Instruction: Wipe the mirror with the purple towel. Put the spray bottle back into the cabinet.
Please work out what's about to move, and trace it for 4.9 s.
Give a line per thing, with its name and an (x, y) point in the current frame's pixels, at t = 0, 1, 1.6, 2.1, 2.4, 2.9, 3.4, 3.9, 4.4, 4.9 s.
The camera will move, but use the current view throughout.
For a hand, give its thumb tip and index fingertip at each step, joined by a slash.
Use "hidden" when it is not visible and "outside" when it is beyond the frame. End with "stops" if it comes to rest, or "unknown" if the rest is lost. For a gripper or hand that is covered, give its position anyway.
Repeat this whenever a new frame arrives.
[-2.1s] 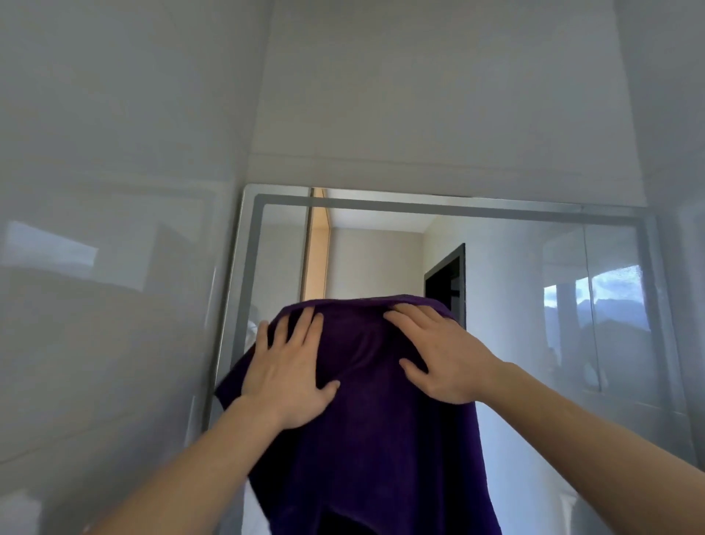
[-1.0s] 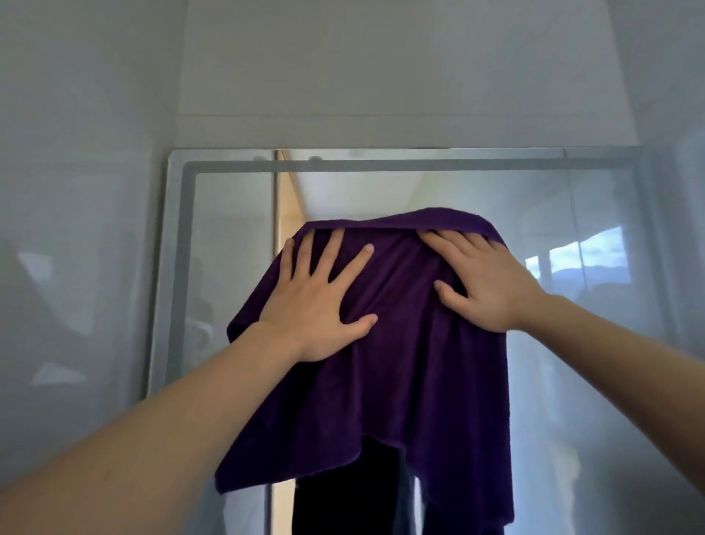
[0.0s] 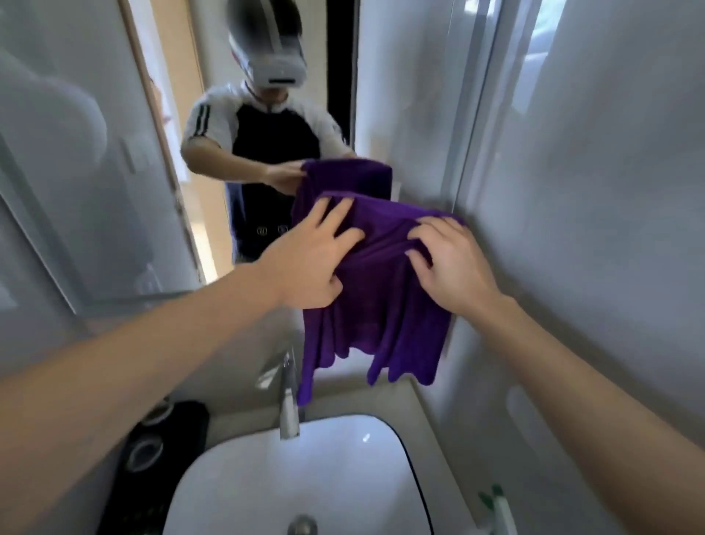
purple towel: (377, 287) (378, 445) (376, 455) stops
white spray bottle with green trigger: hidden outside outside outside (525, 529) outside outside outside outside outside
left hand: (317, 290)/(343, 240) (402, 489)/(407, 448) (478, 500)/(499, 465) (501, 502)/(513, 494) (494, 451)/(496, 440) (230, 506)/(223, 496) (224, 524)/(219, 518) (264, 472)/(264, 485) (284, 469)/(289, 477) (283, 449)/(293, 472)
right hand: (415, 252)/(414, 240) (473, 486)/(460, 480) outside (513, 527)/(511, 534) (512, 477)/(515, 473) (249, 512)/(245, 505) (246, 528)/(245, 524) (278, 489)/(292, 476) (311, 471)/(313, 472) (310, 464)/(312, 469)

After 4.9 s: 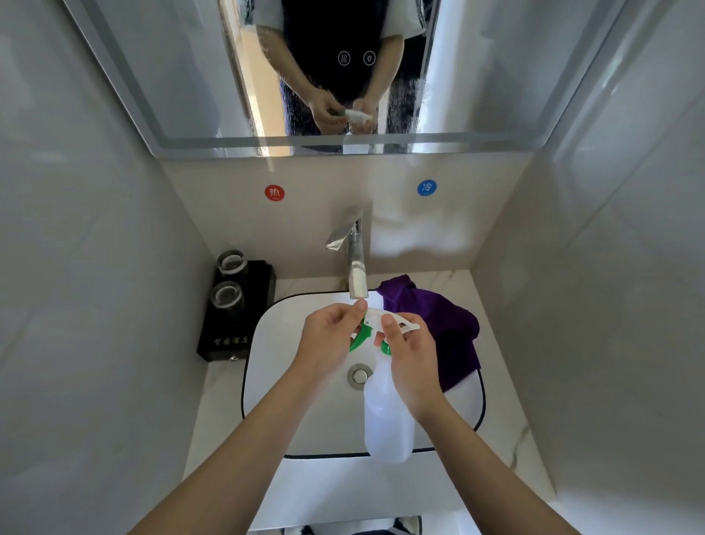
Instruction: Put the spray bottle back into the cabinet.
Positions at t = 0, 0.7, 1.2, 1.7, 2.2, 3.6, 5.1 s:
white spray bottle with green trigger: (387, 399) (382, 397) (383, 396) (383, 396) (388, 401) (390, 411) (392, 427)
left hand: (360, 299)/(368, 321) (366, 297)/(366, 323) (369, 294)/(364, 323) (367, 296)/(370, 321) (365, 300)/(374, 318) (367, 317)/(374, 326) (358, 418)/(376, 398)
right hand: (386, 316)/(386, 321) (386, 314)/(384, 321) (387, 314)/(383, 322) (387, 313)/(383, 322) (387, 317)/(385, 323) (388, 328)/(387, 329) (397, 398)/(405, 386)

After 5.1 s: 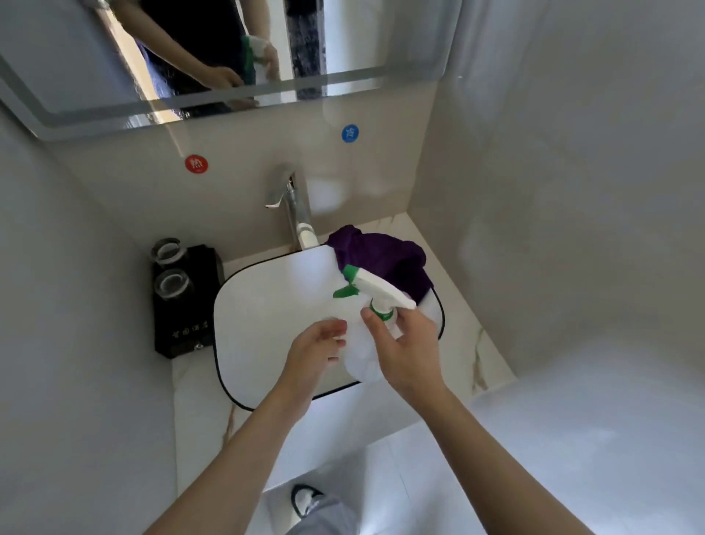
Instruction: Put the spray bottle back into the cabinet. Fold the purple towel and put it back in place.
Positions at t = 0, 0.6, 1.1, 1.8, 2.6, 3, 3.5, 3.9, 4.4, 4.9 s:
white spray bottle with green trigger: (368, 336) outside outside (435, 452) (414, 401) (405, 380) (417, 407) hidden hidden hidden
left hand: (337, 348)/(348, 326) outside/(490, 503) outside (412, 482)/(406, 447) unknown
right hand: (367, 309)/(371, 301) (574, 497)/(579, 485) outside (431, 449)/(445, 439) unknown

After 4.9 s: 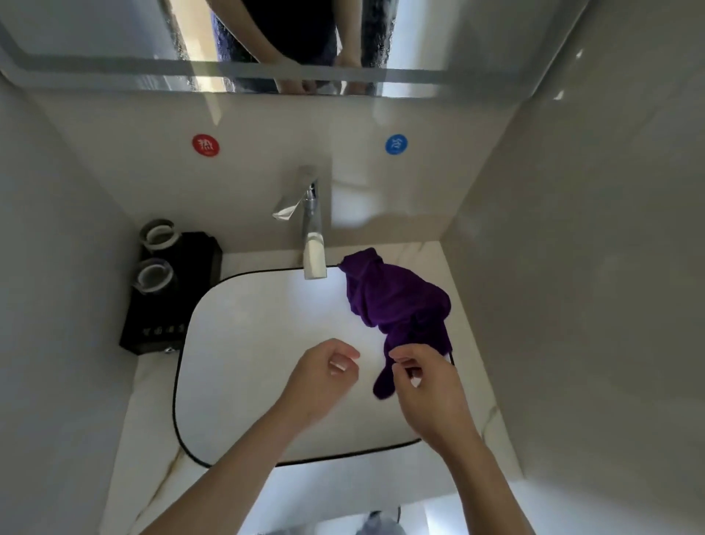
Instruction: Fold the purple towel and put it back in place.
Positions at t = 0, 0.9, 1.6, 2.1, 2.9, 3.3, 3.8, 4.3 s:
purple towel: (401, 304) (385, 304) (322, 354) (317, 370) (273, 327) (262, 312) (310, 316) (317, 316)
left hand: (350, 371)/(359, 363) (350, 344)/(358, 336) (292, 330)/(281, 320) (265, 376)/(304, 306) (210, 310)/(227, 211) (180, 324)/(183, 198) (180, 297)/(170, 246) (193, 279)/(202, 253)
right hand: (399, 366)/(391, 354) (396, 282)/(398, 287) (329, 267)/(337, 287) (309, 289)/(324, 313) (349, 341)/(318, 369) (350, 325)/(342, 319) (410, 260)/(398, 267) (458, 266)/(448, 273)

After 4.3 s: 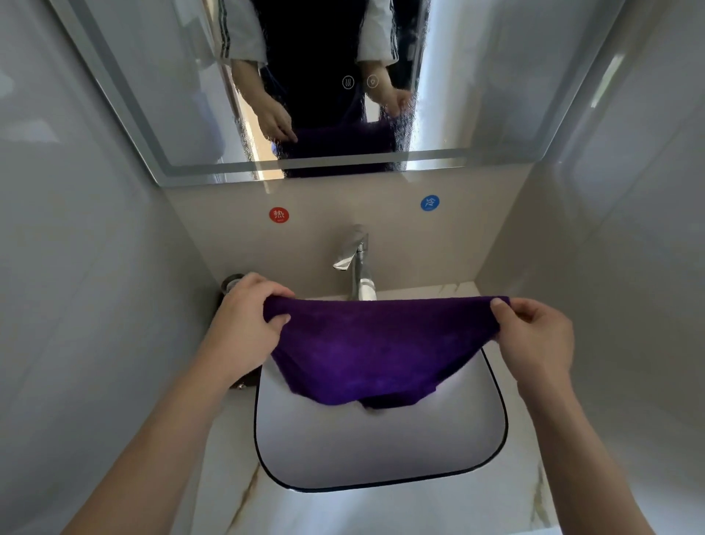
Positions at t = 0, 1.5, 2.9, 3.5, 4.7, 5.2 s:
purple towel: (377, 347) (369, 309) (349, 368) (342, 335) (336, 325) (340, 345)
left hand: (286, 318)/(293, 297) (232, 220)/(237, 188) (285, 318)/(273, 333) (256, 251)/(250, 261) (250, 253)/(239, 267) (248, 261)/(240, 279)
right hand: (496, 299)/(488, 305) (504, 296)/(506, 291) (441, 369)/(452, 342) (448, 307)/(435, 306) (457, 285)/(441, 285) (441, 277)/(449, 293)

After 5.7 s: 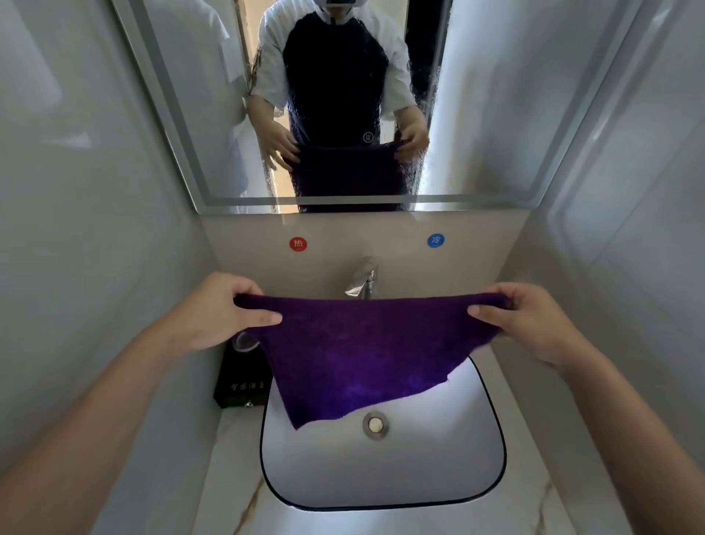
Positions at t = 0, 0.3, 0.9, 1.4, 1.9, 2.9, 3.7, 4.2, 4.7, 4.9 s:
purple towel: (358, 347) (386, 385) (362, 371) (358, 415) (388, 391) (364, 382) (387, 374) (381, 374) (344, 370) (335, 365)
left hand: (279, 324)/(267, 318) (353, 335)/(354, 337) (348, 348)/(377, 330) (305, 344)/(348, 342) (337, 392)/(434, 364) (266, 348)/(315, 317) (315, 342)/(362, 375) (340, 369)/(352, 354) (308, 343)/(315, 334) (295, 334)/(298, 328)
right hand: (470, 313)/(471, 309) (415, 329)/(418, 324) (402, 374)/(375, 346) (412, 358)/(408, 356) (413, 317)/(414, 324) (393, 368)/(389, 367) (405, 328)/(387, 323) (417, 330)/(403, 323) (406, 350)/(415, 330) (387, 356)/(386, 321)

